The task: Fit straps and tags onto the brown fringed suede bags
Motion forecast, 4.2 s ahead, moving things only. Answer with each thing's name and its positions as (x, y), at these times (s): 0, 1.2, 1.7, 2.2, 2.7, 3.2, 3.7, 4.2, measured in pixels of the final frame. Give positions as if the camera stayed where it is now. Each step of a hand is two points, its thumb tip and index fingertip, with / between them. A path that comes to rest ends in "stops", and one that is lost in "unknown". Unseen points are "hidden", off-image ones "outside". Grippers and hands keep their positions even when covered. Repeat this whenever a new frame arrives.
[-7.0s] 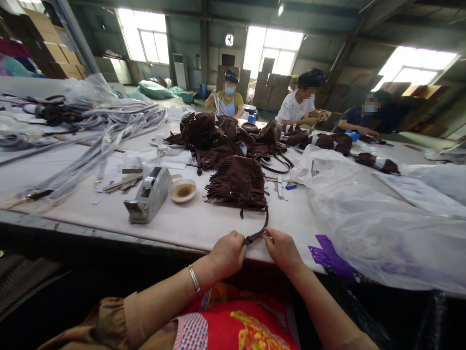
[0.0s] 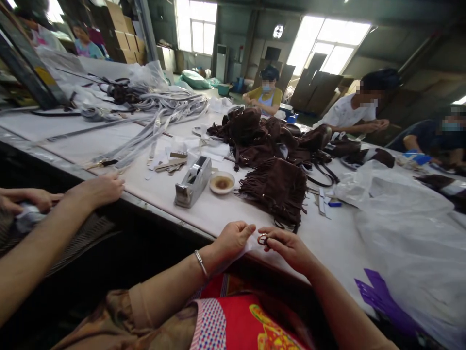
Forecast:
brown strap with metal clasp: (271, 239) (287, 241) (282, 245) (278, 249) (277, 246) (273, 243) (281, 242) (288, 244)
narrow translucent plastic sleeve: (246, 248) (250, 251) (258, 249) (261, 249) (266, 250) (263, 245) (274, 243) (271, 242)
left hand: (256, 225)/(251, 237) (265, 240)/(260, 242) (266, 239)/(266, 240) (266, 243)/(266, 249) (271, 247)/(272, 256) (269, 238)/(261, 252) (280, 239)/(275, 249) (280, 232)/(279, 243)
right hand: (268, 240)/(264, 246) (281, 240)/(278, 246) (275, 245)/(279, 254) (275, 254)/(271, 251) (272, 250)/(269, 252) (278, 240)/(279, 247) (284, 240)/(284, 247) (299, 236)/(296, 240)

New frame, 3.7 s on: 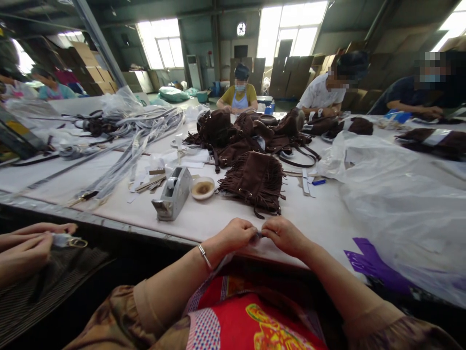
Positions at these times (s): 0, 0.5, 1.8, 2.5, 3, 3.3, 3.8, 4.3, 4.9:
brown strap with metal clasp: (260, 233) (268, 234) (262, 234) (277, 225) (271, 232) (275, 236) (269, 238) (254, 238) (246, 234)
narrow translucent plastic sleeve: (253, 236) (252, 236) (233, 260) (274, 226) (268, 240) (273, 244) (262, 259) (252, 239) (244, 234)
left hand: (257, 231)/(255, 242) (259, 224)/(260, 235) (254, 236)/(252, 243) (272, 219)/(273, 224) (273, 239)/(268, 238) (276, 253)/(270, 245) (268, 246)/(268, 249) (244, 242)/(244, 235) (238, 229)/(234, 229)
right hand: (263, 231)/(264, 238) (276, 224)/(276, 228) (272, 225)/(272, 230) (280, 228)/(278, 226) (279, 217)/(277, 220) (282, 213)/(280, 216) (274, 237)/(263, 225) (271, 238)/(268, 242) (256, 239)/(261, 246)

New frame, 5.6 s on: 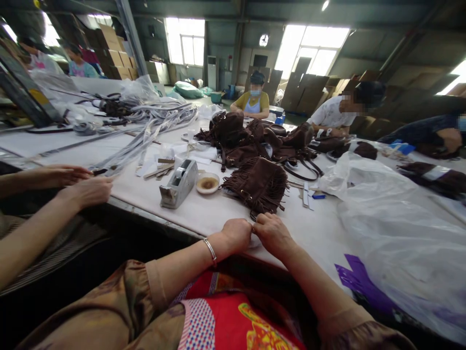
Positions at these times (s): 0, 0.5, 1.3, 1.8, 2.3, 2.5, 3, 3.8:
brown strap with metal clasp: (253, 228) (251, 229) (253, 231) (257, 232) (260, 234) (261, 234) (251, 233) (250, 231)
left hand: (249, 233)/(248, 236) (245, 228)/(244, 227) (255, 232)/(250, 236) (255, 229)/(248, 226) (257, 238)/(256, 238) (252, 238)/(254, 242) (247, 241)/(252, 240) (249, 238)/(252, 237)
right hand: (257, 228)/(256, 230) (256, 233)/(257, 240) (258, 234)/(254, 237) (259, 247)/(253, 244) (269, 240)/(266, 239) (270, 238)/(265, 236) (255, 238)/(253, 240) (305, 224)/(301, 222)

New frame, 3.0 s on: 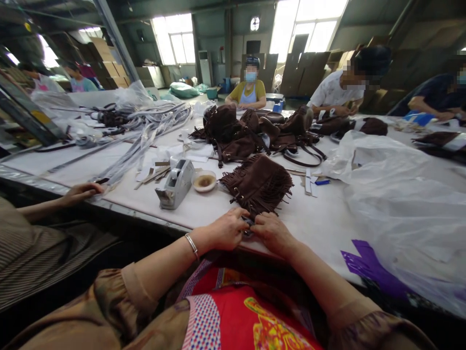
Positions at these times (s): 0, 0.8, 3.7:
left hand: (244, 236)/(249, 234) (247, 232)/(250, 231) (245, 227)/(250, 224)
right hand: (253, 231)/(251, 234) (305, 213)/(301, 211) (301, 183)/(298, 184)

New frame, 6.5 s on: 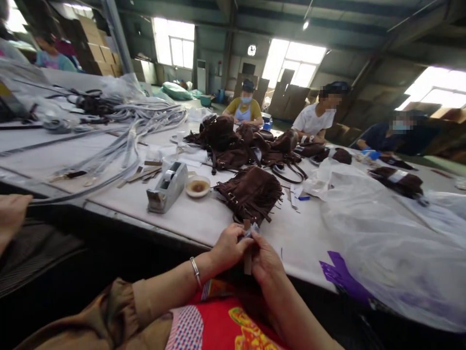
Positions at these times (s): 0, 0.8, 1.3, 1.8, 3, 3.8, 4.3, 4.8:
brown strap with metal clasp: (251, 231) (248, 233) (245, 237) (239, 234) stops
narrow translucent plastic sleeve: (253, 230) (249, 232) (245, 237) (239, 234) stops
small paper strip: (248, 255) (252, 246) (247, 241) (240, 237) stops
left hand: (252, 239)/(249, 242) (249, 237)/(242, 246) (248, 243)/(242, 248) (246, 241)/(245, 244) (243, 243)/(239, 248) (244, 245)/(242, 245) (245, 241)/(240, 248) (246, 246)/(242, 249)
right hand: (251, 231)/(251, 232) (253, 248)/(252, 248) (252, 240)/(246, 244) (245, 232)/(243, 232) (243, 239)/(244, 245) (245, 237)/(247, 242) (244, 234)/(245, 240) (248, 238)/(248, 242)

